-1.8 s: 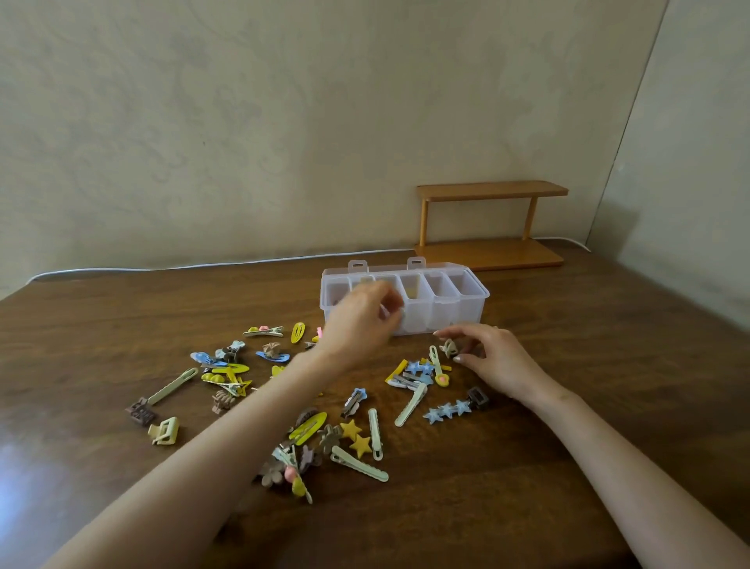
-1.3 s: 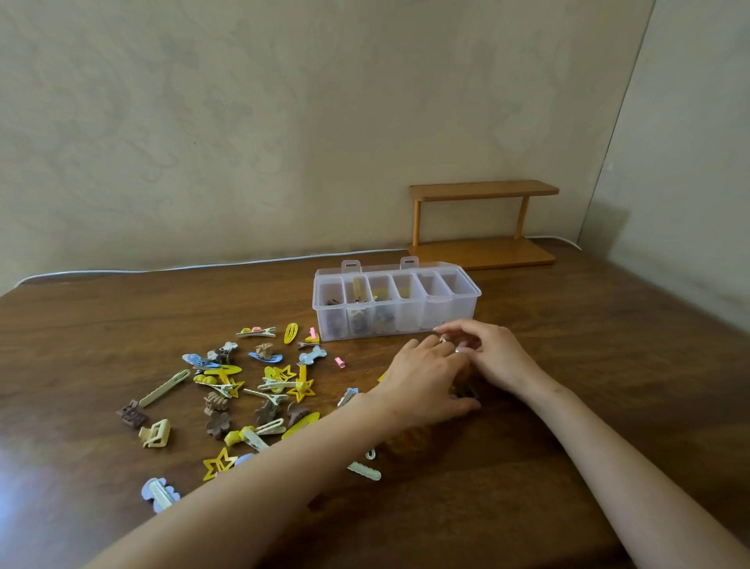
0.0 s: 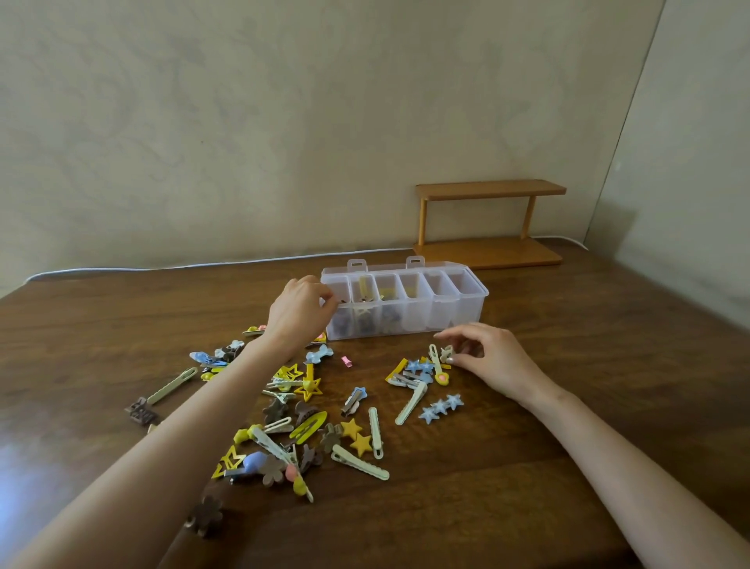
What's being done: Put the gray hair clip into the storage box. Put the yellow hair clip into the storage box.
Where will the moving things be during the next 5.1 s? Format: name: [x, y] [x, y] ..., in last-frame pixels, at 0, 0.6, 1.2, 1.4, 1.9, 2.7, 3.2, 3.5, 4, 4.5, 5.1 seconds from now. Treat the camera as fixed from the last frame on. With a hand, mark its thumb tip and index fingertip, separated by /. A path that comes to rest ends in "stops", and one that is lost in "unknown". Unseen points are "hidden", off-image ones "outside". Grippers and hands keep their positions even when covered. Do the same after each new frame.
cream claw clip: [446, 352] [390, 281] [361, 292] stops
dark gray flower claw clip: [304, 412] [304, 412] [304, 412] [304, 412] [304, 412] [304, 412] [310, 387] [314, 374] [320, 354] [326, 356] [390, 293]
left hand: [332, 293]/[332, 299] [320, 302]/[329, 298] [327, 311]/[331, 293] [326, 312]/[331, 293] [323, 312]/[331, 292] [296, 339]/[286, 338] [283, 414]/[287, 398] [310, 365]/[306, 359] [312, 353]/[321, 346] [319, 351]/[321, 345] [312, 344]/[317, 339]
right hand: [447, 357]/[434, 336] [391, 280]/[387, 272] [368, 278]/[346, 279] [367, 281]/[346, 280] [372, 286]/[345, 279] [307, 382]/[297, 376] [313, 398]/[315, 393] [351, 315]/[356, 316] [353, 277]/[351, 272] [323, 370]/[314, 351] [388, 280]/[385, 262]

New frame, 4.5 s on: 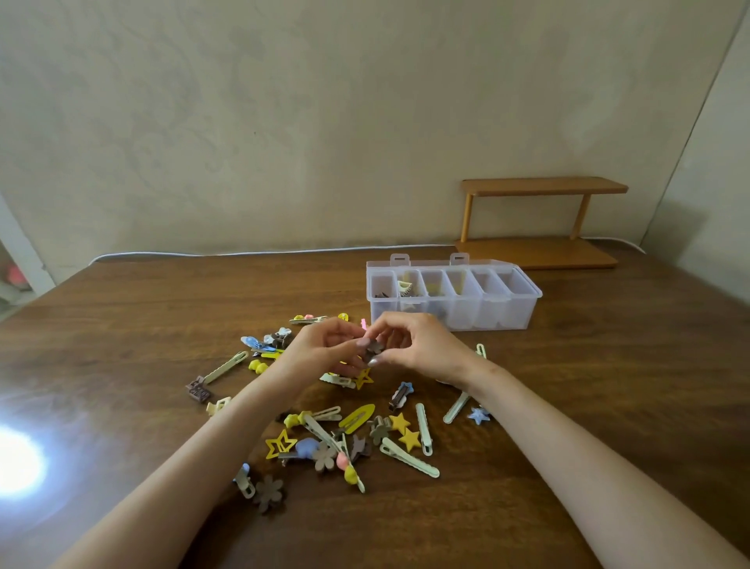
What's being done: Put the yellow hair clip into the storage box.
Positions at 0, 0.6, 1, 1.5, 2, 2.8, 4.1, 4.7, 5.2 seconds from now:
dark gray flower claw clip: [371, 348] [436, 289] hidden hidden hidden hidden hidden hidden hidden
olive gray flower claw clip: [380, 428] [380, 428] [380, 428] [377, 425] [439, 276] [431, 292] hidden hidden hidden
taupe flower claw clip: [359, 447] [359, 447] [359, 447] [359, 447] [359, 447] [359, 447] [423, 282] [427, 287] [431, 292]
left hand: [367, 343]/[368, 337] [362, 336]/[365, 331] [369, 340]/[372, 329] [357, 327]/[361, 325] [380, 332]/[384, 328] [371, 348]/[372, 343] [356, 340]/[358, 331] [354, 338]/[356, 331] [305, 380]/[300, 364]
right hand: [371, 363]/[362, 343] [436, 276]/[433, 257] [406, 315]/[393, 307] [364, 435]/[352, 419] [442, 276]/[440, 268] [387, 328]/[378, 328] [424, 283]/[418, 276] [430, 280]/[411, 287] [362, 327]/[337, 335]

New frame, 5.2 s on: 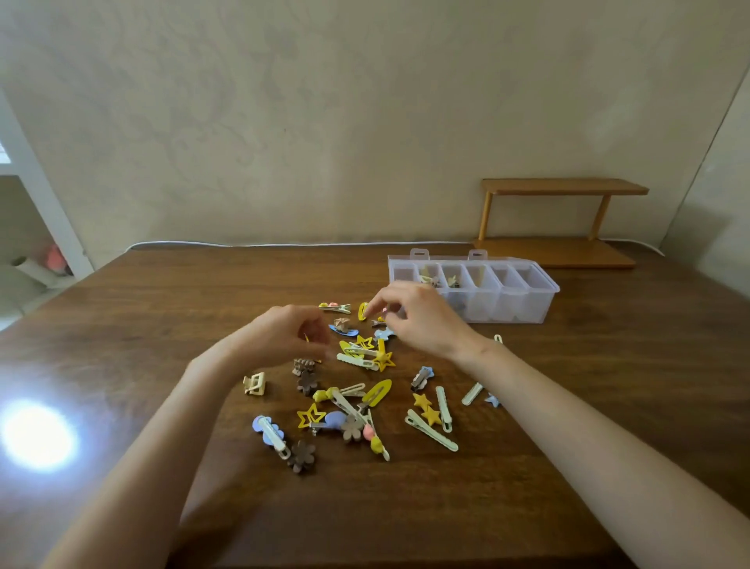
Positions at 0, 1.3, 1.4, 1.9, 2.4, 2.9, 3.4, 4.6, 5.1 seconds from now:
dark brown flower claw clip: [307, 384] [437, 269] [461, 260] [457, 271] [453, 283] [453, 283] [453, 283] hidden hidden
tan ribbed claw clip: [304, 366] [304, 366] [304, 366] [304, 366] [296, 364] [344, 324] [365, 321] hidden hidden
left hand: [333, 359]/[329, 345] [349, 316]/[349, 313] [343, 315]/[341, 313] [313, 347]/[302, 343] [299, 377]/[307, 354] [350, 338]/[351, 302] [359, 318]/[354, 308] [347, 316]/[348, 308] [344, 320]/[337, 302]
right hand: [387, 313]/[364, 320] [441, 267]/[447, 268] [467, 258]/[471, 261] [451, 270]/[449, 269] [374, 307]/[369, 309] [351, 343]/[344, 316] [361, 327]/[366, 316] [430, 253]/[431, 278] [425, 263]/[420, 268]

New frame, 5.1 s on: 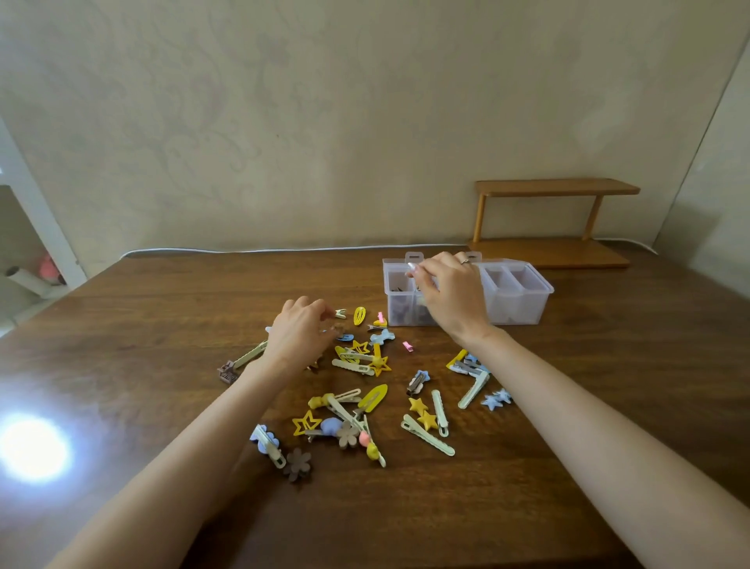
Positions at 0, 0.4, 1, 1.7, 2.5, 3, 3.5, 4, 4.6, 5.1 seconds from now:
small tan flower claw clip: hidden hidden [439, 263] [448, 284] [448, 285] [448, 285] [448, 285] [448, 285] hidden hidden
gray flower claw clip: [303, 326] [303, 326] [303, 326] [303, 326] [303, 326] [303, 326] [316, 320] [341, 315] [418, 272] [424, 260]
left hand: [339, 325]/[331, 307] [354, 316]/[349, 303] [377, 303]/[382, 289] [360, 303]/[366, 298] [328, 308]/[331, 300] [283, 323]/[280, 313] [316, 324]/[311, 319] [333, 318]/[349, 310] [347, 313]/[356, 310] [340, 309]/[349, 308]
right hand: [418, 267]/[414, 271] [404, 288]/[397, 290] [439, 267]/[436, 257] [459, 258]/[453, 285] [446, 268]/[438, 278] [350, 311]/[348, 326] [365, 311]/[359, 326] [361, 328]/[353, 300] [413, 278]/[420, 265] [424, 267]/[427, 254]

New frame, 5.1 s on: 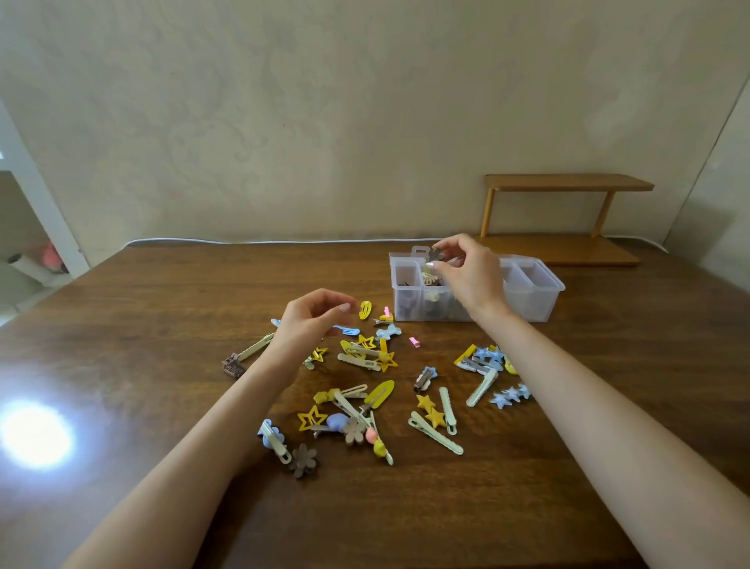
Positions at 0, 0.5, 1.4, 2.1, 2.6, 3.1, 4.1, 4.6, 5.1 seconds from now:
gray flower claw clip: [434, 255] [475, 253] [457, 277] [458, 282] [458, 282] [458, 282] hidden hidden hidden
beige flower claw clip: [354, 432] [354, 432] [354, 432] [349, 427] [360, 328] [388, 320] [458, 277] stops
left hand: [347, 303]/[356, 302] [363, 315]/[373, 313] [363, 316]/[371, 314] [362, 442]/[358, 420] [363, 323]/[356, 332] [385, 314]/[396, 309] [372, 308]/[382, 307] [366, 356]/[359, 355] [305, 502]/[321, 451]
right hand: [432, 261]/[436, 248] [471, 262]/[475, 249] [466, 265]/[461, 279] [383, 315]/[378, 317] [390, 336]/[366, 310] [388, 323]/[390, 312] [463, 266]/[460, 283] [425, 285]/[420, 288] [339, 367]/[336, 369]

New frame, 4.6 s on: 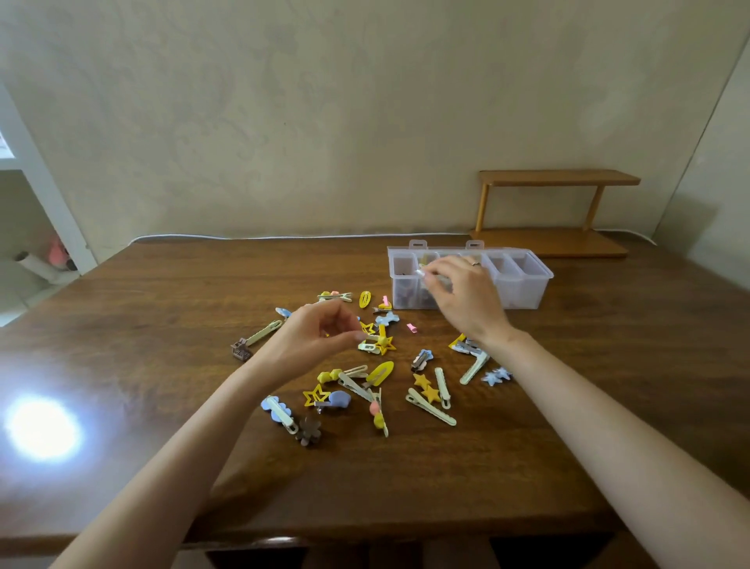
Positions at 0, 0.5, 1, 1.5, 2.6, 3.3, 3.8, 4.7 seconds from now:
brown flower claw clip: [308, 429] [308, 431] [336, 377] [397, 294] [459, 267] hidden hidden hidden
brown square claw clip: [241, 350] [241, 350] [241, 350] [241, 350] [241, 350] hidden hidden [398, 286]
left hand: [366, 336]/[360, 336] [312, 464]/[326, 420] [343, 382]/[343, 363] [392, 294]/[391, 291] [370, 301]/[378, 299] [267, 322]/[252, 309] [336, 309]/[323, 307] [367, 293]/[372, 297]
right hand: [421, 273]/[417, 276] [342, 346]/[339, 349] [350, 349]/[337, 338] [394, 302]/[397, 293] [468, 258]/[452, 259] [377, 294]/[355, 293] [358, 318]/[346, 283] [401, 286]/[396, 272]

